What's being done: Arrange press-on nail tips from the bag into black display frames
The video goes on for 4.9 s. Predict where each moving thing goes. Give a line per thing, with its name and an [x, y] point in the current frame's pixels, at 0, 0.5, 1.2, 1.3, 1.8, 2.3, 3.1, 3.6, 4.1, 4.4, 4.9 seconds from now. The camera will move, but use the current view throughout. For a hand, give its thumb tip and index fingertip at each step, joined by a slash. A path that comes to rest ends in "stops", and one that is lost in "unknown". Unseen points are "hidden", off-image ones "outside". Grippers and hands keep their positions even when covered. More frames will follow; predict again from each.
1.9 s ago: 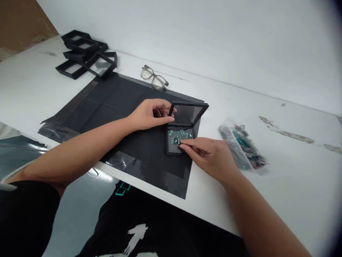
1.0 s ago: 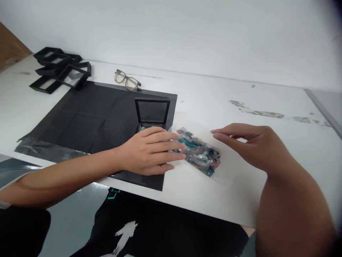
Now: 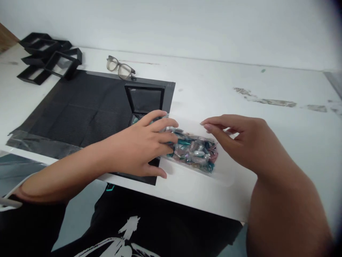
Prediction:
clear plastic box of nail tips: [192, 150] [194, 151] [195, 151] [194, 151] [194, 152] [195, 153] [188, 156] stops
green press-on nail tip: hidden hidden hidden hidden hidden [178, 171] [181, 168] [187, 152] [189, 158] [190, 162] [191, 169]
left hand: [169, 176]/[171, 156] [179, 182]/[180, 160] [183, 177]/[178, 160] [179, 177]/[172, 160] [169, 183]/[171, 172] [178, 176]/[177, 178] [181, 166]/[172, 168] unknown
right hand: [207, 126]/[201, 128] [207, 126]/[201, 128] [206, 127]/[202, 128] [206, 127]/[201, 128] [203, 130]/[200, 131] [203, 130]/[200, 131] [206, 131]/[203, 127] [180, 158]/[191, 157] [186, 160]/[185, 152] [189, 151]/[188, 146] [195, 160]/[194, 156]

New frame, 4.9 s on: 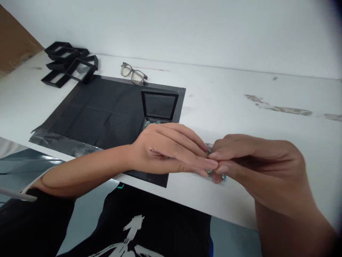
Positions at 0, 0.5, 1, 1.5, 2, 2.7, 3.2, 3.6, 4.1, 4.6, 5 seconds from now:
clear plastic box of nail tips: [206, 158] [206, 158] [206, 158] [206, 158] [194, 159] [228, 122] stops
green press-on nail tip: [211, 171] [230, 166] [253, 159] [212, 165] [181, 121] [166, 166] [164, 166] [164, 161] [162, 162] [161, 162] [159, 163]
left hand: [207, 175]/[207, 177] [216, 179]/[215, 174] [205, 171]/[205, 160] [208, 171]/[207, 166] [178, 125]/[177, 128] [162, 165]/[164, 159] [160, 160]/[160, 161] [158, 160]/[159, 159] [156, 155]/[155, 153] [156, 152]/[147, 156] [156, 161]/[151, 159]
right hand: [213, 163]/[215, 159] [217, 165]/[218, 163] [257, 148]/[250, 149] [212, 163]/[216, 168] [194, 181]/[190, 157] [184, 161]/[179, 143] [163, 168]/[155, 162] [159, 164]/[158, 162] [149, 162]/[154, 157] [152, 160]/[155, 156] [150, 176]/[153, 153]

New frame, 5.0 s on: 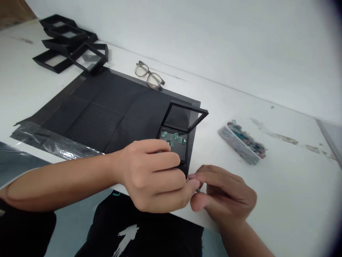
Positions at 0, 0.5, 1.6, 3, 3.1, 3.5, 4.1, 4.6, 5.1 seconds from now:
clear plastic box of nail tips: [243, 143] [243, 143] [243, 143] [252, 155] [252, 166] [261, 192] [231, 174] [234, 163] [234, 163]
green press-on nail tip: [197, 189] hidden [178, 148] [235, 197] stops
left hand: [195, 187]/[185, 182] [193, 179]/[193, 180] [172, 112]/[181, 129] unknown
right hand: [188, 205]/[190, 177] [191, 192]/[191, 177] [182, 152]/[179, 147] [250, 170]/[245, 164] [248, 187]/[243, 177] [308, 192]/outside [242, 190]/[234, 174] [307, 192]/[309, 182] [291, 220]/[307, 216]

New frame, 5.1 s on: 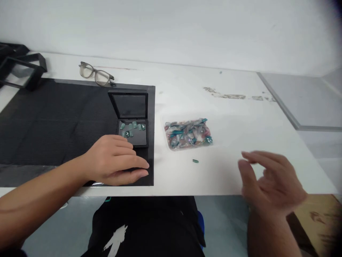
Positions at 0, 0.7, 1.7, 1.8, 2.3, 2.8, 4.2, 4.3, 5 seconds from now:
green press-on nail tip: [196, 161] [194, 165] [159, 196] [150, 182] [138, 172] [137, 151] [146, 144] [148, 139] [140, 139]
left hand: [143, 171]/[146, 166] [127, 138]/[126, 142] [146, 189]/[144, 174] [148, 191]/[146, 175] [141, 175]/[141, 165] [136, 157]/[129, 157] [140, 175]/[133, 143] [106, 167]/[110, 126] [75, 130]/[105, 130]
right hand: [237, 163]/[240, 155] [197, 168]/[196, 166] [161, 194]/[168, 204] [152, 180]/[157, 189] [139, 169]/[150, 170] [143, 154]/[141, 149] [143, 149]/[150, 142] [146, 142]/[152, 137] [142, 141]/[145, 139]

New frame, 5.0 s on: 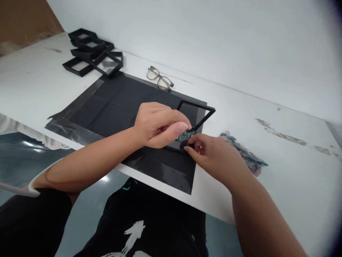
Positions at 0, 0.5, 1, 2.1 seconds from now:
clear plastic box of nail tips: [243, 154] [243, 154] [243, 154] [224, 165]
green press-on nail tip: [195, 146] [184, 144] hidden hidden
left hand: [186, 124]/[188, 129] [186, 125]/[185, 133] [188, 131]/[190, 138] [233, 204]/[229, 178]
right hand: [189, 147]/[191, 146] [190, 149]/[185, 145] [191, 142]/[185, 133] [260, 163]/[258, 169]

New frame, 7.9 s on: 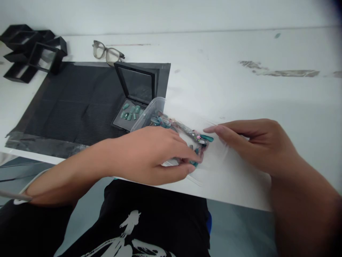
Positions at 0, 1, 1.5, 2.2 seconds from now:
clear plastic box of nail tips: [182, 137] [190, 142] [198, 148] [198, 145]
left hand: [190, 168]/[201, 163] [172, 162]/[157, 139] [181, 192]/[177, 158] [176, 145]/[185, 147]
right hand: [214, 129]/[206, 135] [226, 129]/[222, 127] stops

